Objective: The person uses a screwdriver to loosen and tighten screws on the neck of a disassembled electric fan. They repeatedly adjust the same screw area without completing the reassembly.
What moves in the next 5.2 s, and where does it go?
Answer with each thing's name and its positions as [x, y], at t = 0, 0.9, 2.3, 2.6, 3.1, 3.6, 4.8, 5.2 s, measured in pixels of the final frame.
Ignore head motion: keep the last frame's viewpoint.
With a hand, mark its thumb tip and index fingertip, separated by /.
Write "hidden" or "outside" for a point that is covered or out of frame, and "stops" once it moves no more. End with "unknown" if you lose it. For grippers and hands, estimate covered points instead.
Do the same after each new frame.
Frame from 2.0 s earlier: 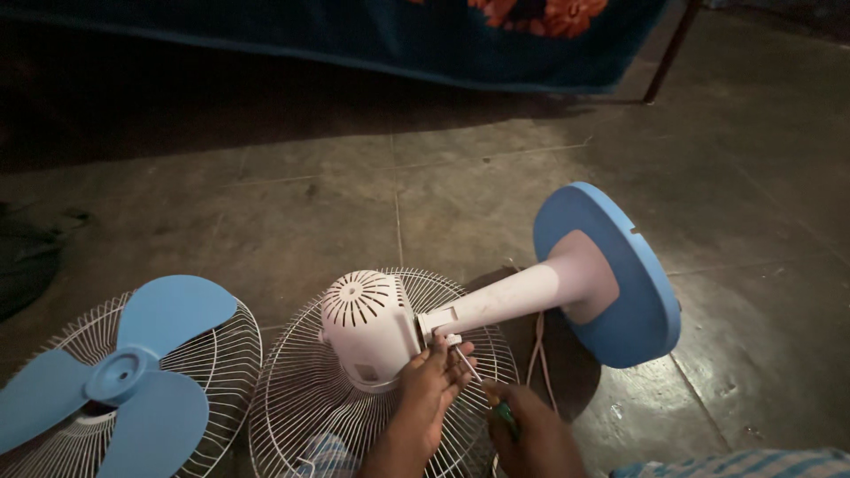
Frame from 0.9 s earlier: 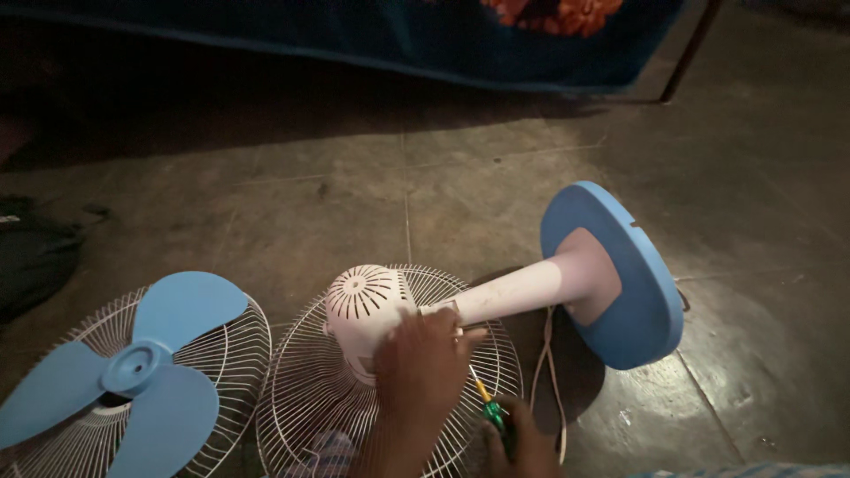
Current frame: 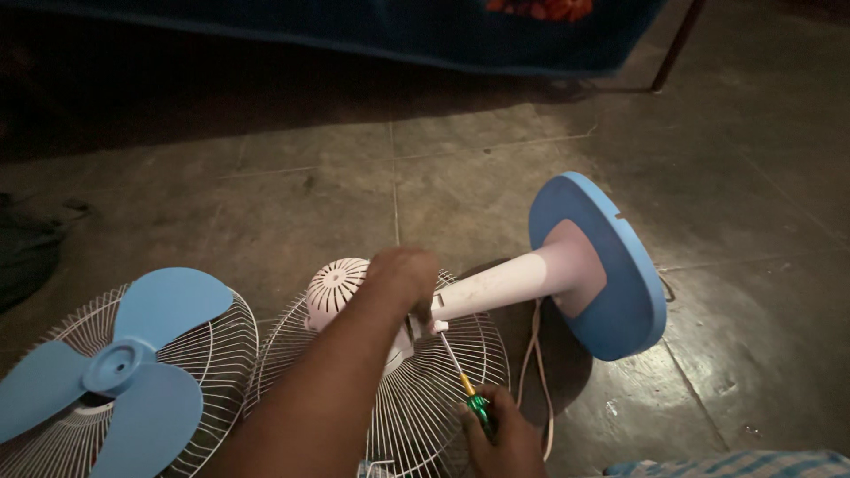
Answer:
white and blue table fan body with rear grille: [467, 295] [472, 295] [470, 295] [470, 295] [471, 295] [471, 295] [468, 304] [490, 314]
left hand: [425, 331]/[416, 295] [430, 329]/[415, 295] [432, 329]/[416, 294] [431, 327]/[417, 297] [431, 329]/[416, 299] [430, 328]/[414, 299] [431, 332]/[415, 295] [424, 295]/[395, 283]
right hand: [460, 405]/[479, 391] [463, 401]/[482, 396] [474, 396]/[462, 415] [467, 403]/[466, 414] [467, 401]/[467, 409] [463, 399]/[473, 396] [462, 398]/[474, 403] [588, 274]/[597, 287]

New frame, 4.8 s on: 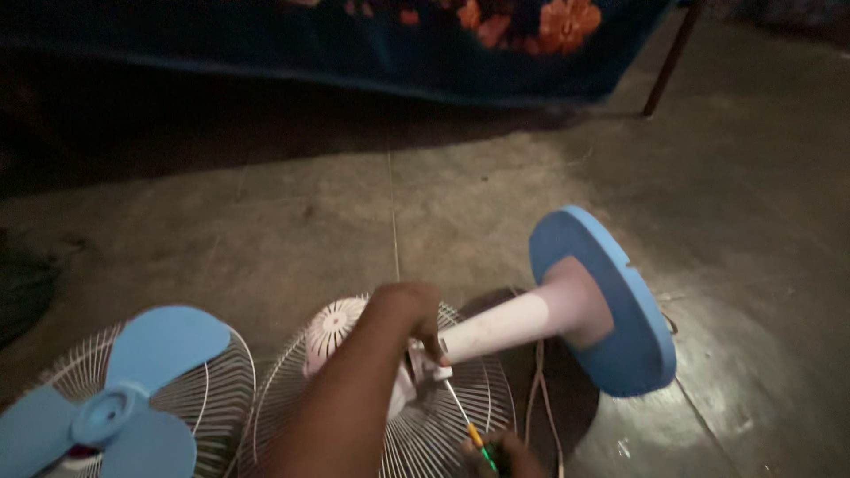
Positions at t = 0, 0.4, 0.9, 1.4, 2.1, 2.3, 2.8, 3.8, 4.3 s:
white and blue table fan body with rear grille: [473, 336] [493, 342] [486, 351] [502, 354] [489, 338] [484, 342] [448, 321] [473, 348] [471, 353]
left hand: [436, 368]/[419, 328] [428, 329]/[398, 315] [386, 359]/[379, 347] [387, 367]/[375, 346] [387, 372]/[372, 334] [384, 372]/[368, 329] [382, 361]/[354, 311] [428, 383]/[415, 364] [432, 386]/[419, 360]
right hand: [469, 433]/[482, 438] [592, 301]/[602, 314] [570, 313]/[581, 319] [491, 383]/[494, 383] [472, 429]/[473, 423] [470, 431]/[471, 424] [468, 440]/[468, 425] [469, 477]/[473, 426] [477, 468]/[478, 432]

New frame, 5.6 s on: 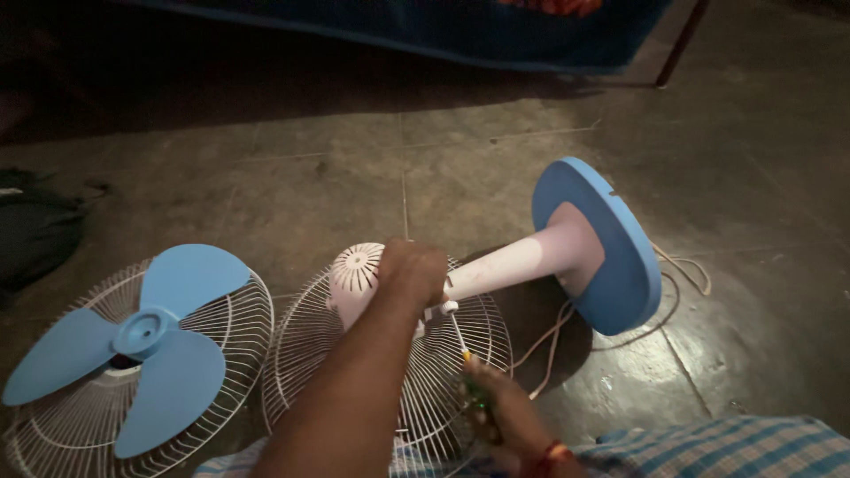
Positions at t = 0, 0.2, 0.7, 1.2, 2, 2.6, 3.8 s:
green and yellow screwdriver: [469, 360] [476, 360] [472, 357] [479, 351] [482, 355] [472, 354] [473, 342]
left hand: [440, 299]/[432, 281] [443, 303]/[430, 281] [441, 300]/[441, 286] [441, 291]/[442, 278] [449, 313]/[433, 282] [441, 287]/[444, 282] [443, 280]/[442, 277]
right hand: [473, 364]/[463, 375] [463, 375]/[474, 372] [486, 361]/[466, 369] [475, 371]/[486, 359] [475, 367]/[482, 357] [480, 359]/[464, 369] [472, 341]/[477, 374]

